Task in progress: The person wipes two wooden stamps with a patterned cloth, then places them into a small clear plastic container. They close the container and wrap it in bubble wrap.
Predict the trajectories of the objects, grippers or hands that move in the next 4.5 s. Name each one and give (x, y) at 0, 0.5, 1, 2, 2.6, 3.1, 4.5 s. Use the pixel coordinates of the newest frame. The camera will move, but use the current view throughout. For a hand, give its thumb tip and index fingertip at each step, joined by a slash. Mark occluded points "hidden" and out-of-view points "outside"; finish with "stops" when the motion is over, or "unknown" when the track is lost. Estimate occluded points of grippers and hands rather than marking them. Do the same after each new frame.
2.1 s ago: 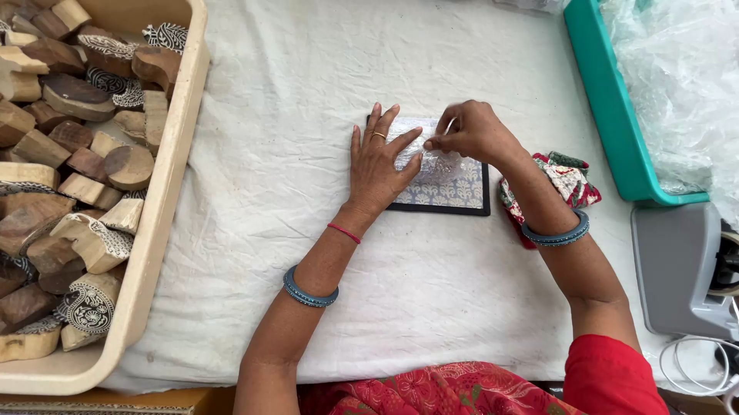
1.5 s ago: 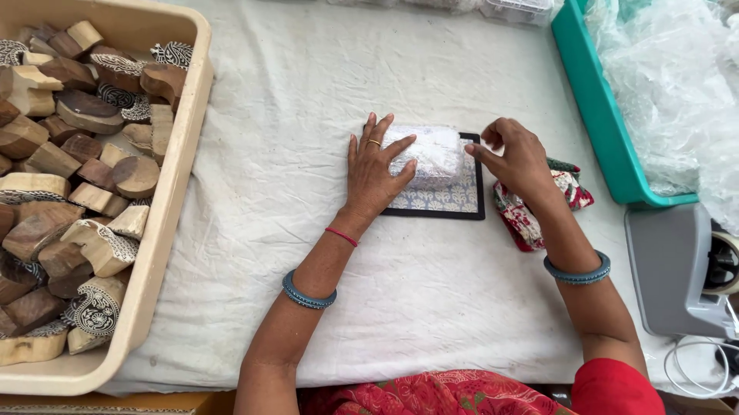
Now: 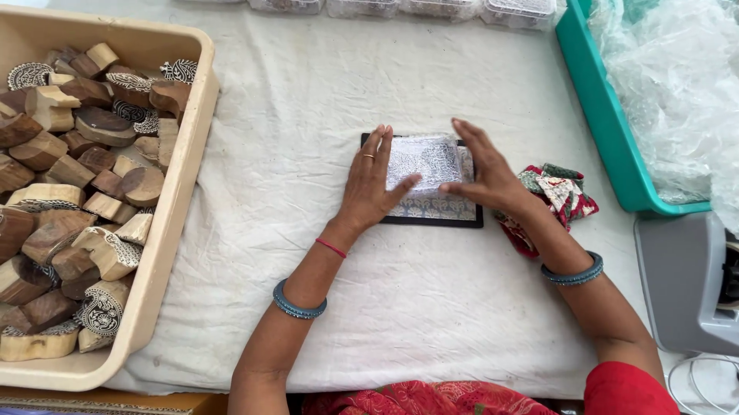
small clear plastic container: (421, 165) (423, 166) (407, 166) (386, 153) (345, 63) (223, 7) (220, 14)
left hand: (413, 174)/(384, 128) (420, 197)/(385, 128) (360, 140)/(358, 118) (371, 144)/(359, 127) (337, 120)/(344, 112) (365, 127)/(380, 134) (378, 138)/(384, 139)
right hand: (438, 191)/(455, 122) (433, 205)/(443, 129) (424, 200)/(421, 136) (404, 195)/(402, 123) (366, 102)/(381, 47) (251, 45)/outside (307, 75)/(308, 56)

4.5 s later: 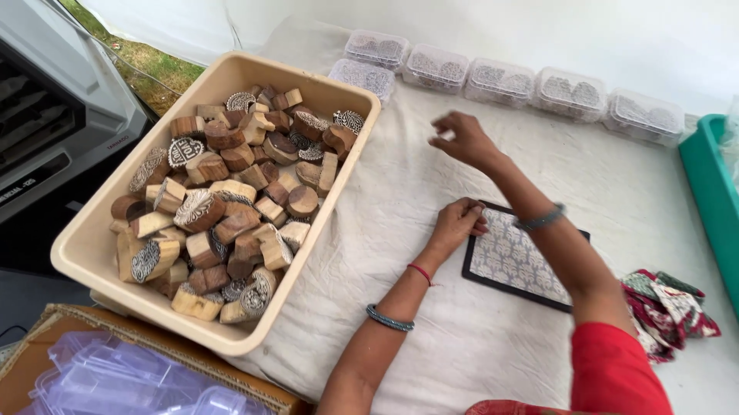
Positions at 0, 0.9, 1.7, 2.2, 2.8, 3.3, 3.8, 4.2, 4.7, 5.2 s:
red, green and white patterned cloth: (665, 311) (665, 311) (665, 311) (665, 311) (665, 311) (605, 278) (530, 233) (526, 236) (540, 254) (583, 233)
round floral wooden stamp: (199, 211) (199, 211) hidden hidden (501, 99) (551, 236) (521, 241) (517, 239) (535, 238) (570, 222)
left hand: (478, 206)/(483, 208) (493, 231)/(489, 224) (252, 198)/(227, 199) unknown
right hand: (430, 141)/(433, 126) (508, 247)/(506, 227) (508, 256)/(508, 236) (515, 272)/(511, 247) (528, 280)/(526, 249) (600, 284)/(599, 266) (526, 237)/(530, 219) (516, 252)/(520, 233) (519, 269)/(542, 231) (568, 251)/(583, 222)

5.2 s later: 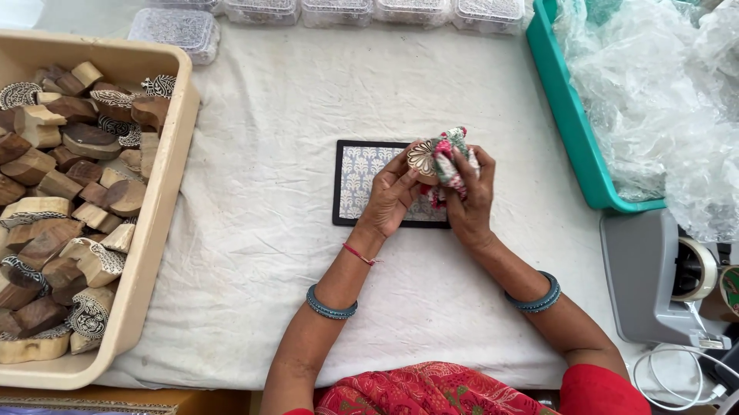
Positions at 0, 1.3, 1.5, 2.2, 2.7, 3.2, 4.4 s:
red, green and white patterned cloth: (451, 163) (452, 180) (446, 183) (457, 179) (450, 190) (447, 202) (432, 184)
round floral wooden stamp: (425, 160) (432, 185) (423, 184) (433, 175) (422, 178) (423, 205) (407, 165)
left hand: (419, 171)/(421, 144) (423, 173)/(428, 156) (417, 173)/(413, 151) (416, 177)/(423, 158) (405, 171)/(408, 157) (421, 182)/(416, 151) (405, 171)/(396, 166)
right hand: (450, 181)/(452, 149) (454, 169)/(445, 164) (438, 184)/(434, 171) (459, 167)/(450, 159) (447, 178)/(439, 171) (438, 183)/(434, 183) (431, 188)/(428, 167)

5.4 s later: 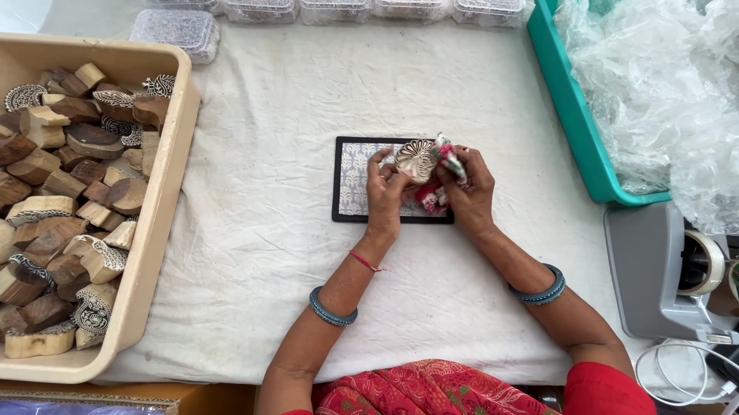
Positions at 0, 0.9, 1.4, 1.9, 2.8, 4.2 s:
red, green and white patterned cloth: (445, 171) (452, 179) (452, 180) (423, 221) (423, 221) (410, 219)
round floral wooden stamp: (416, 160) (426, 177) (410, 158) (413, 156) (476, 140) (476, 147)
left hand: (404, 168)/(393, 159) (415, 169)/(406, 158) (403, 167)/(392, 151) (404, 165)/(389, 149) (392, 162)/(401, 162) (93, 243)/(73, 233)
right hand: (438, 168)/(445, 154) (444, 170)/(447, 160) (440, 170)/(446, 166) (423, 191)/(445, 141) (459, 162)/(491, 113) (390, 257)/(386, 211)

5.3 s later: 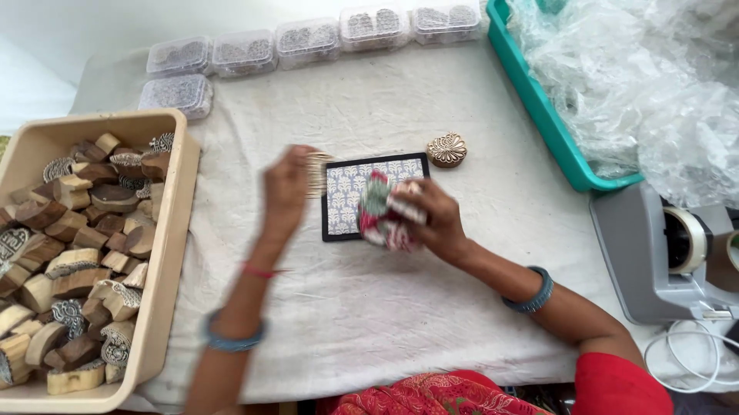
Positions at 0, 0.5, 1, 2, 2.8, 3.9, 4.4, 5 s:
red, green and white patterned cloth: (389, 212) (379, 212) (376, 205) (407, 197) (382, 216) (395, 196) (399, 201) (392, 219)
paisley wooden stamp: (312, 173) (359, 201) (365, 197) (378, 187) (368, 219) (374, 188) (373, 188) (348, 189)
left hand: (304, 147)/(320, 158) (348, 185)/(370, 185) (346, 190)/(363, 175) (376, 197)/(364, 172) (359, 193)/(368, 178) (376, 199)/(369, 194) (384, 202)/(380, 195) (341, 192)/(333, 186)
right hand: (395, 217)/(392, 193) (379, 216)/(371, 192) (371, 218)/(372, 189) (401, 182)/(402, 174) (387, 217)/(371, 194) (394, 187)/(393, 168) (388, 196)/(394, 175) (381, 205)/(382, 198)

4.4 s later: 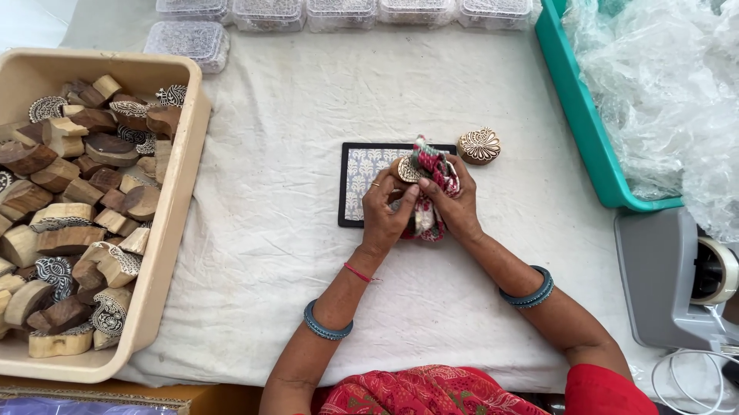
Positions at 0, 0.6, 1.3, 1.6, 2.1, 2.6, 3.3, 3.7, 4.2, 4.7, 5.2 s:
red, green and white patterned cloth: (431, 187) (419, 205) (425, 197) (431, 189) (424, 189) (408, 199) (390, 231) (390, 247) (398, 254) stops
paisley wooden stamp: (408, 169) (378, 167) (398, 173) (398, 171) (394, 170) (376, 161) (375, 160) (393, 160) (449, 117) (458, 116) (462, 113)
left hand: (418, 187)/(413, 178) (372, 168)/(362, 161) (400, 178)/(391, 165) (400, 177)/(392, 164) (400, 177)/(387, 167) (382, 170)/(369, 155) (372, 164)/(361, 146) (387, 155)/(384, 135) (445, 107)/(445, 103) (464, 130)/(453, 102) (438, 143)/(438, 107)
right hand: (422, 180)/(431, 159) (412, 189)/(413, 182) (424, 184)/(422, 167) (433, 174)/(433, 156) (429, 177)/(428, 164) (418, 201)/(405, 179) (392, 236)/(378, 219) (381, 254)/(375, 226) (382, 255)/(385, 230) (384, 257)/(384, 235) (381, 252)/(378, 229)

